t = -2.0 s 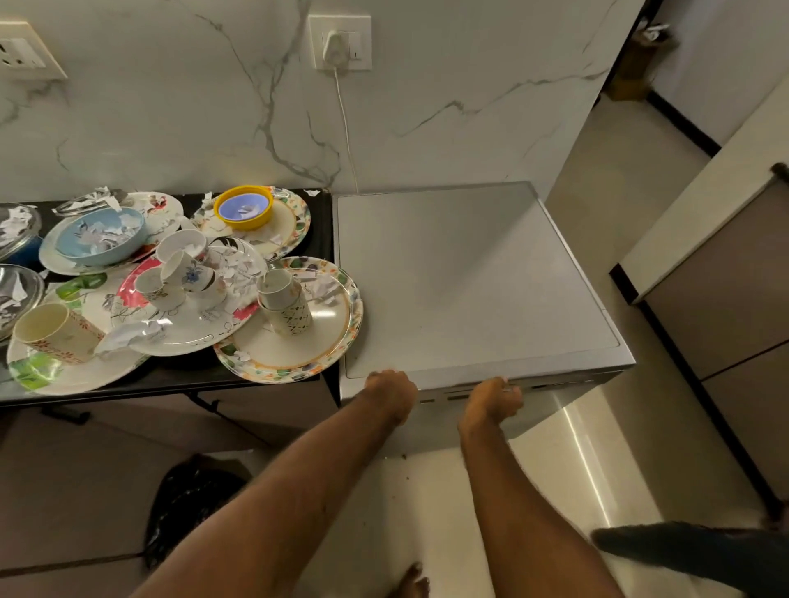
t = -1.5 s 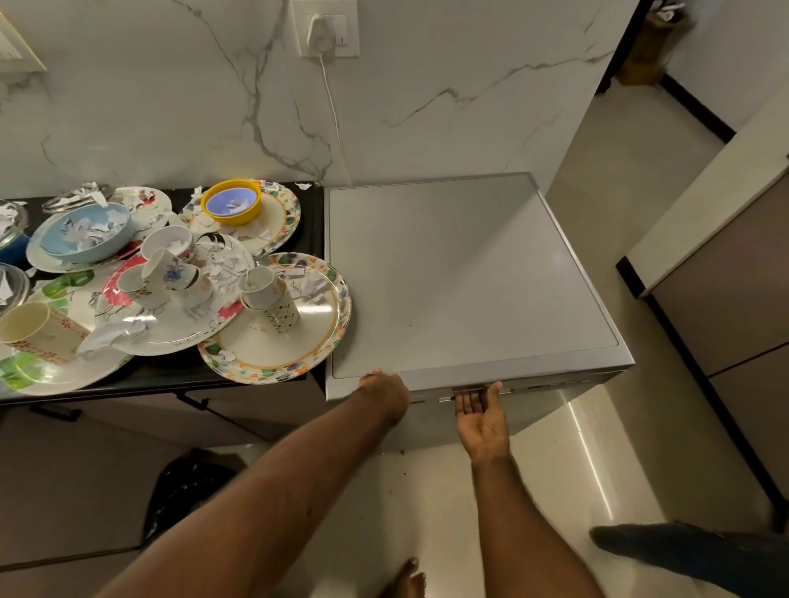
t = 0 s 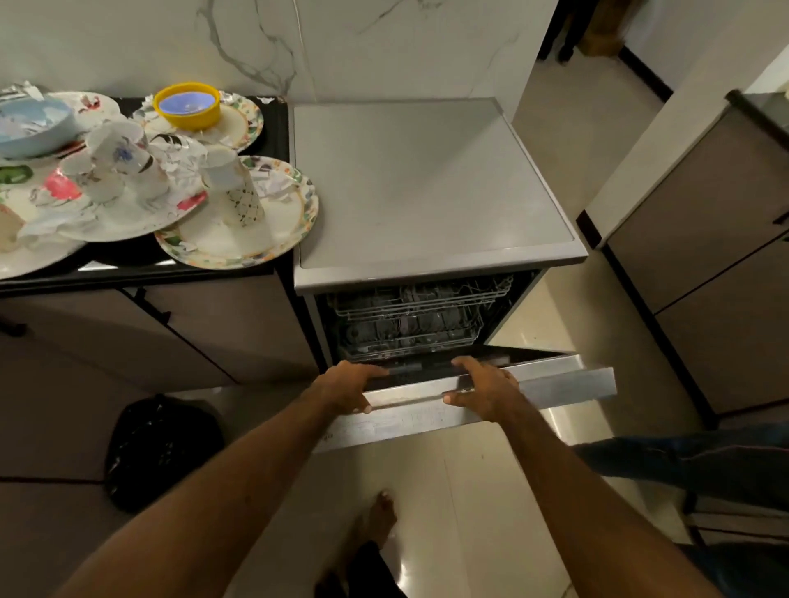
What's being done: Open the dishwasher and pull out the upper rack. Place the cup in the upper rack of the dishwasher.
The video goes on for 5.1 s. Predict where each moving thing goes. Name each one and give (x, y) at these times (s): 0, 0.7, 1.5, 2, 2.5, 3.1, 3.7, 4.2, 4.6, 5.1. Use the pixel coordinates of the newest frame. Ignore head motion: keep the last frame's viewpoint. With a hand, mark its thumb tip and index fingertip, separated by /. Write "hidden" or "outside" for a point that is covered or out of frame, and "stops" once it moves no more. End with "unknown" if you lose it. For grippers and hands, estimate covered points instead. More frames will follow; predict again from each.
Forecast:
dishwasher door: (450, 395) (451, 450) (434, 454) (425, 463) stops
upper wire dishwasher rack: (419, 300) (419, 300) (419, 300) (419, 300) (419, 300) (420, 304) (433, 346) (441, 383) (446, 397) (452, 381)
left hand: (367, 410)/(382, 379) (370, 523)/(384, 451) (385, 585)/(389, 508) (388, 525)/(391, 457) (383, 360)/(384, 304) (368, 370)/(382, 323) (385, 472)/(395, 414) (395, 549)/(407, 480) (402, 585)/(413, 510) (440, 575)/(417, 502)
right hand: (442, 394)/(454, 367) (458, 516)/(471, 442) (439, 565)/(442, 491) (435, 515)/(448, 453) (446, 341)/(447, 302) (454, 357)/(451, 318) (481, 448)/(478, 403) (501, 517)/(497, 465) (509, 553)/(504, 492) (470, 544)/(483, 478)

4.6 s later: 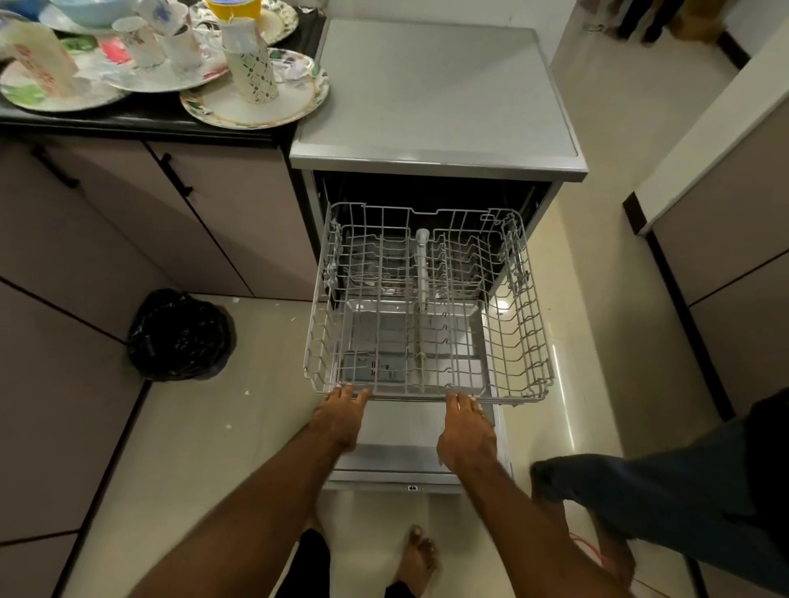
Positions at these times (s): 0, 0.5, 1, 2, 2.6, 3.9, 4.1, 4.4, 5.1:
small white cup: (240, 35) (240, 35) (240, 35) (240, 35) (240, 35) outside outside (234, 5) outside
left hand: (339, 438)/(365, 383) (365, 415)/(357, 348) (267, 360)/(235, 295) (50, 200)/(33, 135) (137, 90)/(127, 42) outside outside (215, 12)/outside outside
right hand: (447, 438)/(455, 386) (399, 396)/(426, 347) (286, 335)/(316, 276) (105, 168)/(143, 117) (196, 48)/(231, 7) outside outside outside outside

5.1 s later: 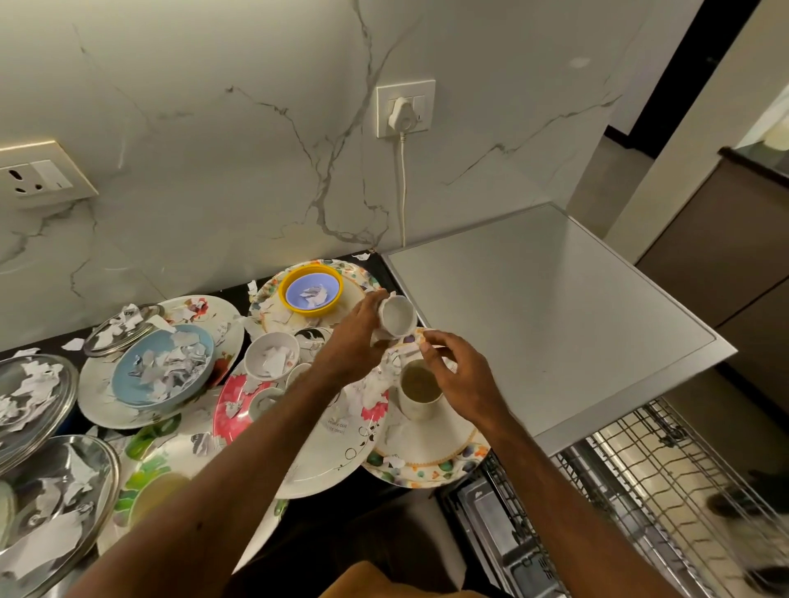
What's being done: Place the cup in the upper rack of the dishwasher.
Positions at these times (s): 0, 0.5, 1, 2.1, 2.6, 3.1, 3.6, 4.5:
small white cup: (396, 317) (486, 330) (598, 376) hidden hidden (561, 450) stops
left hand: (398, 344)/(390, 294) (497, 370)/(493, 326) (574, 423)/(562, 381) (526, 428)/(574, 381) (523, 427)/(572, 380) (523, 427)/(572, 381) (536, 450)/(563, 409) (447, 407)/(416, 366)
right hand: (427, 342)/(426, 333) (517, 336)/(489, 332) (643, 388)/(612, 381) (555, 458)/(559, 444) unknown

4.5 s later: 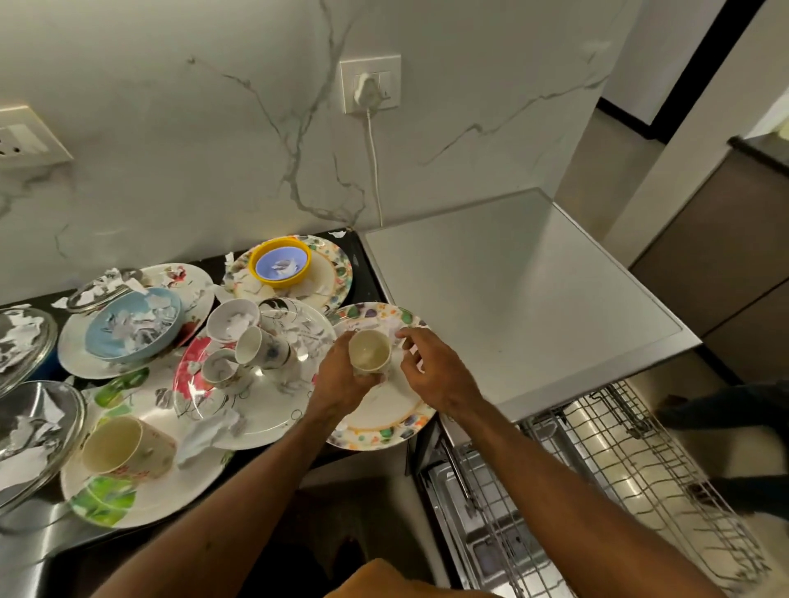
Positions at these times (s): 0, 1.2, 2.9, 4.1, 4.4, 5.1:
cream mug with lattice pattern: (370, 354) (574, 471) (482, 447) hidden hidden hidden
white cup with blue flower: (261, 348) (261, 348) (261, 348) (262, 348) (262, 347) (281, 331)
left hand: (387, 376)/(363, 335) (463, 411)/(499, 369) (466, 403)/(502, 365) (315, 359)/(282, 311) (285, 359)/(251, 331) (291, 352)/(275, 307)
right hand: (406, 354)/(398, 336) (606, 458)/(580, 462) (499, 456)/(502, 425) (378, 376)/(398, 387) (348, 364)/(367, 375) (265, 346)/(269, 326)

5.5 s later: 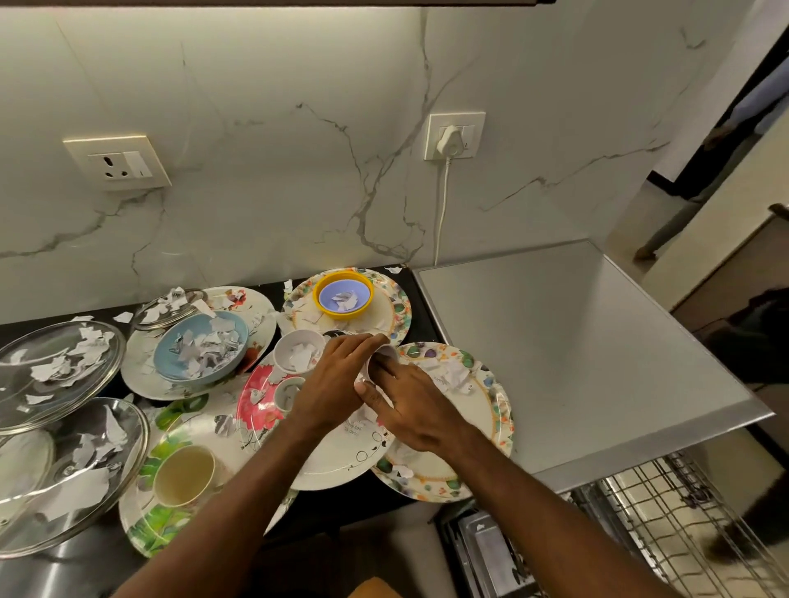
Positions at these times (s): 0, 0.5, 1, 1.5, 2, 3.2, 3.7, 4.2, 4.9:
white cup with blue flower: (380, 365) (374, 357) (469, 360) (610, 469) (616, 522) hidden hidden (577, 518) (577, 518)
left hand: (370, 383)/(381, 337) (367, 373)/(383, 335) (490, 392)/(479, 344) (536, 470)/(553, 432) (560, 482)/(600, 437) unknown
right hand: (362, 382)/(360, 365) (380, 376)/(377, 372) (504, 366)/(479, 368) (645, 472)/(622, 470) (625, 540)/(635, 516) unknown

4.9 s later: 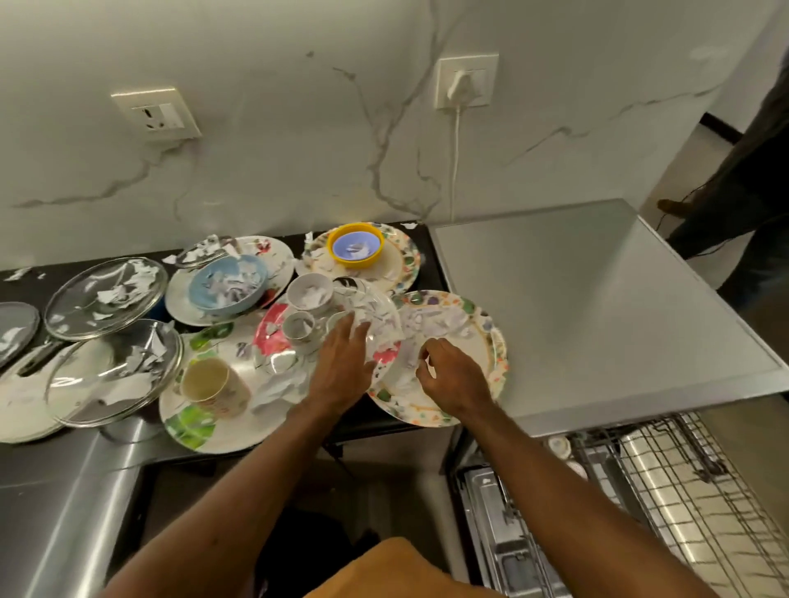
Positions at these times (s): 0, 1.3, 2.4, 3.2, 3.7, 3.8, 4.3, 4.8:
white cup with faint pink print: (339, 327) (428, 330) (631, 443) (597, 509) (580, 500) (578, 498) (582, 501) hidden
left hand: (373, 367)/(365, 325) (435, 337)/(430, 353) (577, 429)/(587, 428) (549, 494)/(568, 481) (532, 494)/(556, 474) (531, 493)/(555, 474) (552, 498)/(573, 481) (584, 480)/(614, 445)
right hand: (422, 364)/(425, 362) (452, 315)/(428, 332) (619, 441)/(659, 438) (585, 512)/(609, 497) (571, 504)/(594, 487) (570, 503)/(593, 487) (591, 520)/(600, 496) (607, 464)/(616, 448)

